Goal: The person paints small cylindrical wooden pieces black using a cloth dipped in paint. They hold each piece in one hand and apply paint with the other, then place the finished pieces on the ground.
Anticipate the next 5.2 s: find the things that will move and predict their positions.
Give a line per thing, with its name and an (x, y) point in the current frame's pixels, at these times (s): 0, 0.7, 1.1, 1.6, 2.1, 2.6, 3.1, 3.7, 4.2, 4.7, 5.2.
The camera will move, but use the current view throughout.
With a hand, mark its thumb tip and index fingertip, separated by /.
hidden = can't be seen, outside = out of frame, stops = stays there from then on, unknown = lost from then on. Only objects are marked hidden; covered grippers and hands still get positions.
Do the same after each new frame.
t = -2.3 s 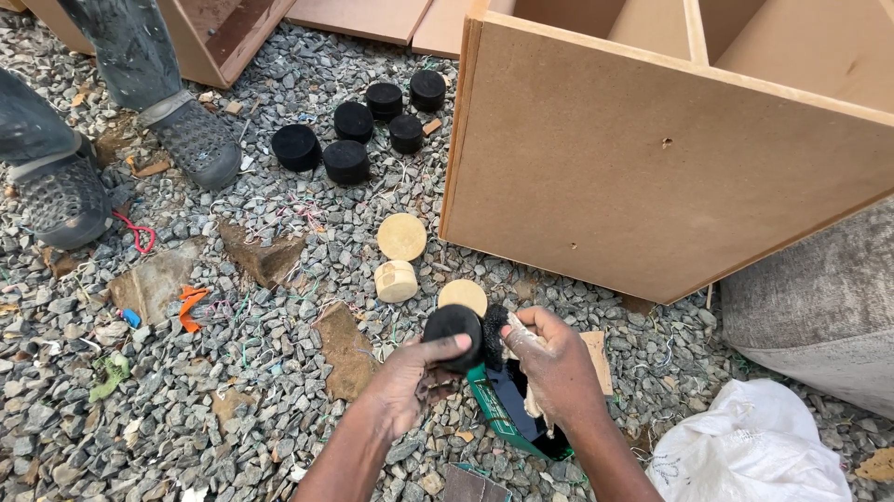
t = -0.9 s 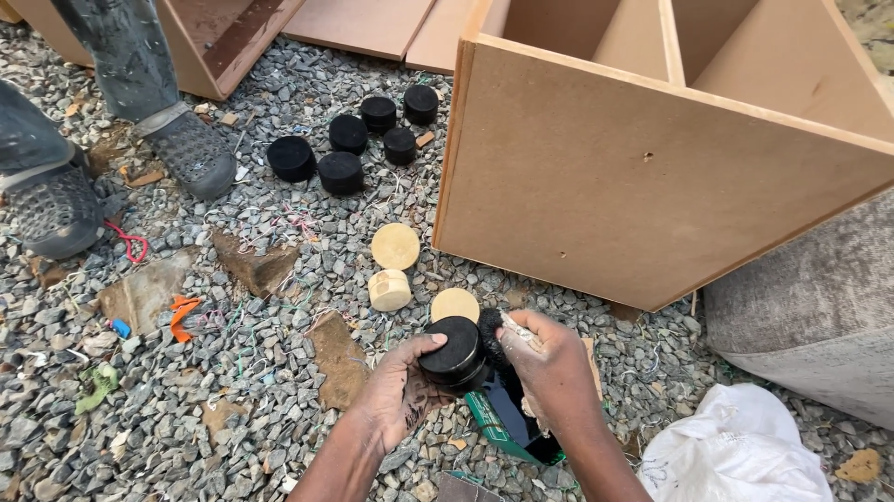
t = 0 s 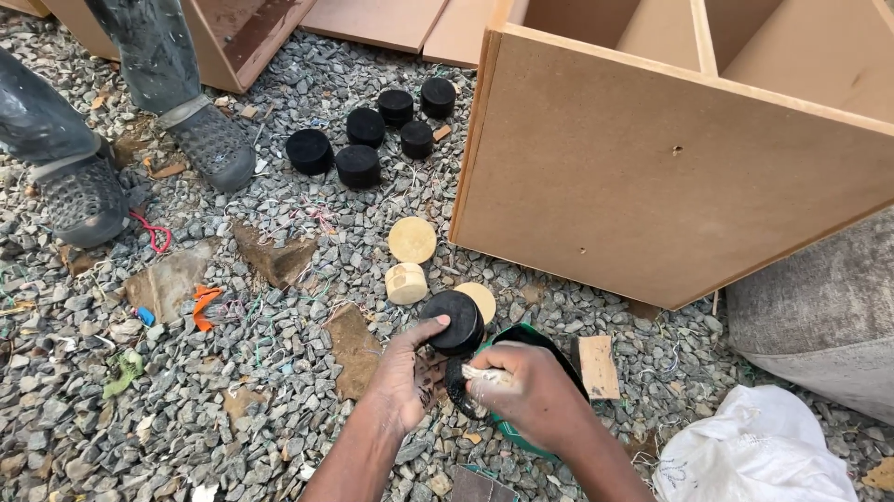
small black wooden cylinder: (453, 322) (488, 364) (500, 360) (490, 352) (471, 338) (467, 336) (449, 329) (489, 356) (458, 315) (476, 378) (442, 326)
paint-soaked cloth dauber: (472, 382) (535, 394) (530, 398) (527, 404) (519, 399) (520, 388) (520, 360) (536, 337) (488, 356) (519, 345) (470, 363)
left hand: (445, 323)/(446, 331) (488, 365)/(436, 346) (491, 360)/(470, 351) (485, 347)/(470, 356) (473, 342)/(457, 352) (472, 344)/(455, 348) (441, 323)/(440, 347) (473, 341)/(480, 355) (443, 319)/(453, 336) (483, 388)/(489, 362) (446, 320)/(453, 337)
right hand: (470, 384)/(470, 385) (531, 398)/(534, 381) (532, 403)/(538, 388) (536, 392)/(536, 390) (531, 389)/(522, 391) (529, 390)/(519, 389) (526, 346)/(513, 356) (534, 333)/(526, 337) (482, 369)/(487, 363) (517, 339)/(520, 352) (467, 382)/(470, 374)

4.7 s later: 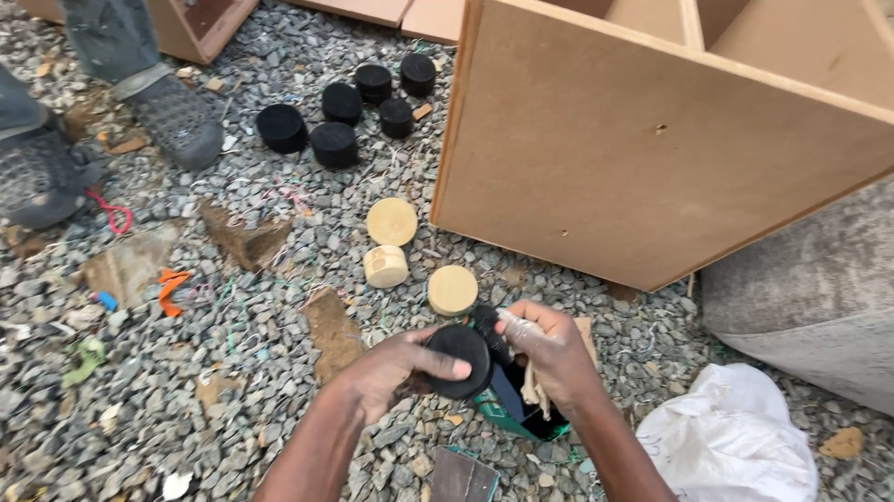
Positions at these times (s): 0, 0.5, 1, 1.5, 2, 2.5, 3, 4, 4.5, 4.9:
small black wooden cylinder: (457, 361) (423, 309) (454, 334) (438, 311) (449, 346) (443, 314) (456, 330) (445, 302) (431, 310) (435, 321)
paint-soaked cloth dauber: (500, 328) (451, 346) (508, 315) (480, 331) (504, 320) (486, 331) (510, 316) (514, 311) (475, 368) (510, 344)
left hand: (464, 371)/(470, 345) (426, 303)/(434, 321) (445, 336)/(451, 341) (434, 311)/(442, 323) (451, 354)/(460, 331) (438, 303)/(449, 325) (455, 328)/(470, 324) (423, 288)/(460, 328) (407, 291)/(444, 323) (427, 318)/(416, 315)
right hand: (499, 322)/(501, 335) (448, 366)/(451, 357) (508, 318)/(506, 324) (471, 346)/(477, 343) (504, 324)/(502, 324) (484, 350)/(486, 338) (506, 321)/(508, 320) (515, 314)/(511, 313) (475, 364)/(482, 371) (527, 318)/(508, 314)

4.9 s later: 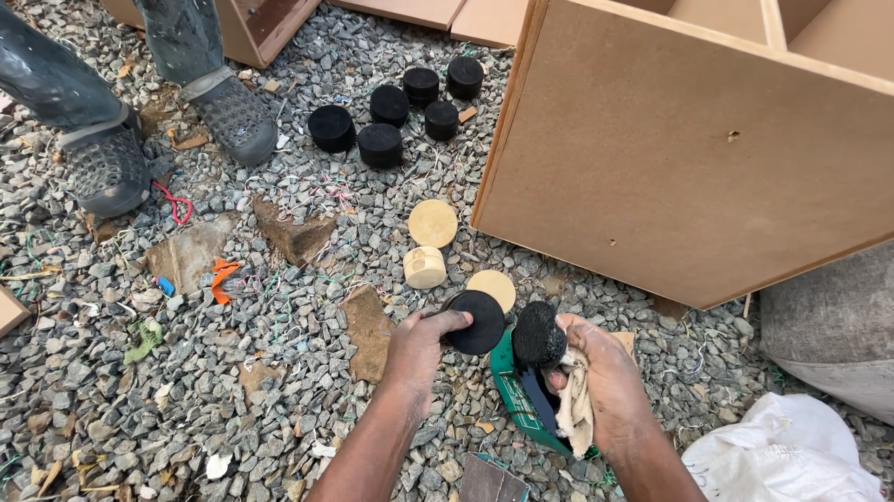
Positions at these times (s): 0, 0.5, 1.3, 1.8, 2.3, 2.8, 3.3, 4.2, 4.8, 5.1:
small black wooden cylinder: (474, 322) (468, 309) (362, 454) (317, 277) (377, 155) (402, 155) (424, 153) stops
paint-soaked cloth dauber: (549, 351) (547, 333) outside (472, 400) (450, 251) (425, 211) (439, 201) (441, 282) (392, 173) (396, 176)
left hand: (467, 319)/(454, 314) (454, 310)/(456, 322) (343, 463)/outside (290, 258)/(249, 332) (374, 147)/(354, 207) (400, 140)/(364, 195) (427, 145)/(401, 185) (385, 215)/(383, 235) (381, 94)/(380, 131) (387, 87)/(388, 124)
right hand: (569, 326)/(548, 320) (563, 318)/(551, 302) outside (496, 354)/(462, 369) (461, 245)/(458, 240) (453, 202)/(442, 192) (459, 198)/(454, 190) (464, 268)/(459, 261) (406, 168)/(401, 176) (408, 170)/(402, 180)

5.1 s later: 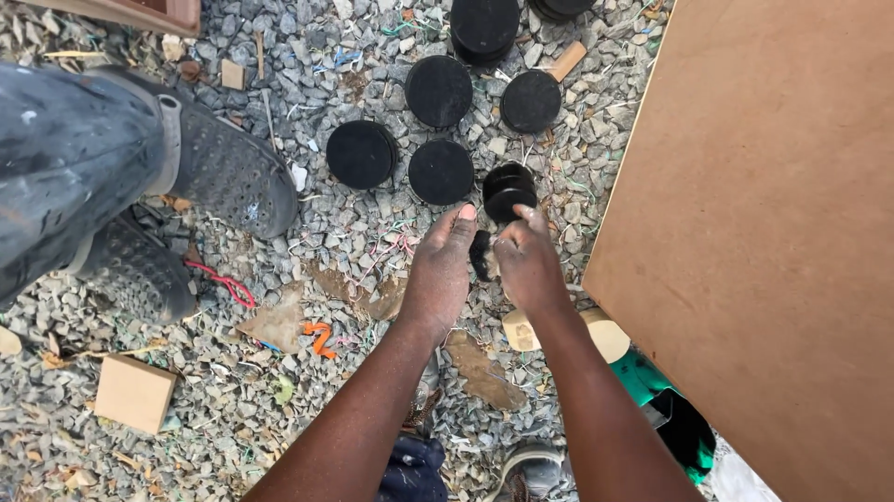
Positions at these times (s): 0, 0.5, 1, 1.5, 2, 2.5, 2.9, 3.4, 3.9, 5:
paint-soaked cloth dauber: (485, 255) (481, 251) (531, 326) outside outside outside (661, 473) (667, 419) (649, 413) (672, 443)
round wooden block: (605, 336) (605, 336) (605, 336) (605, 336) (605, 336) (605, 336) (605, 336) (599, 336) (594, 481) (602, 452)
left hand: (469, 205)/(466, 203) (459, 206)/(458, 214) (436, 265)/(452, 269) (574, 501)/(562, 469) outside outside (591, 445)/(590, 410) (620, 357)/(599, 309) (575, 490)/(578, 447) (575, 456)/(600, 430)
right hand: (499, 246)/(493, 257) (500, 244)/(492, 252) (545, 308)/(537, 298) outside outside outside (672, 496)/(673, 456) (683, 434)/(677, 402) (645, 426)/(644, 420) (676, 425)/(674, 441)

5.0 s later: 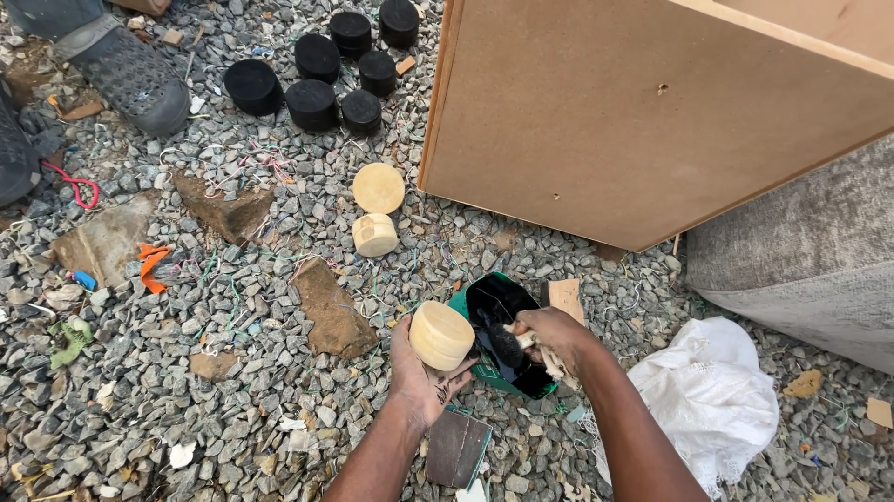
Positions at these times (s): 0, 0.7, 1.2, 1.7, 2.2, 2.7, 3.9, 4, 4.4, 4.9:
paint-soaked cloth dauber: (518, 344) (507, 343) (520, 323) (471, 320) (464, 308) (446, 293) (452, 346) (450, 358) (468, 387) (476, 354)
round wooden block: (441, 335) (439, 339) (433, 337) (435, 330) (422, 325) (421, 327) (401, 291) (403, 292) (441, 318) (415, 323)
left hand: (408, 320)/(444, 326) (403, 327)/(444, 332) (406, 312)/(426, 322) (408, 296)/(439, 309) (391, 292)/(420, 295) (390, 294)/(415, 302) (386, 287)/(389, 291) (391, 292)/(394, 287) (417, 322)/(417, 300) (393, 307)/(413, 303)
right hand: (518, 324)/(517, 336) (511, 334)/(504, 339) (539, 305)/(516, 303) (484, 339)/(473, 313) (468, 314)/(462, 304) (444, 300)/(443, 282) (452, 334)/(452, 348) (439, 348)/(448, 356) (461, 375)/(463, 382) (468, 336)/(470, 350)

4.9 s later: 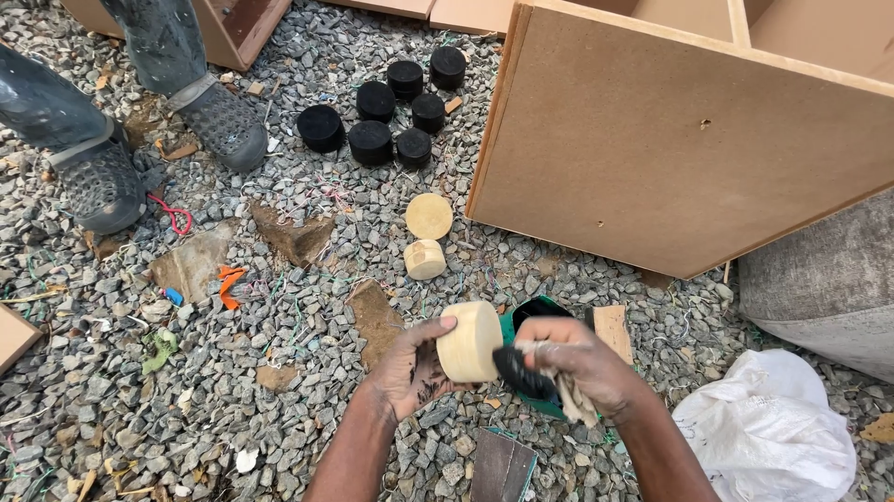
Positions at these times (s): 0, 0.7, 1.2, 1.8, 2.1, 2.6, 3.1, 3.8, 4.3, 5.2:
paint-soaked cloth dauber: (529, 371) (494, 355) (516, 345) (521, 345) (530, 336) (523, 322) (557, 355) (546, 369) (554, 363) (518, 317)
round wooden block: (469, 342) (460, 339) (462, 331) (471, 334) (477, 330) (492, 345) (501, 344) (490, 336) (479, 312) (463, 310)
left hand: (452, 324)/(465, 323) (446, 319)/(462, 314) (438, 318)/(460, 303) (450, 323)/(469, 310) (455, 318)/(470, 306) (483, 326)/(493, 326) (497, 330)/(489, 325) (459, 311)/(473, 326) (438, 298)/(470, 309) (451, 304)/(458, 315)
right hand: (522, 354)/(523, 367) (491, 368)/(481, 359) (523, 359)/(503, 340) (524, 355)/(510, 345) (529, 337)/(524, 345) (520, 316)/(513, 320) (562, 367)/(564, 346) (553, 379)/(552, 364) (563, 356)/(553, 363) (520, 331)/(515, 303)

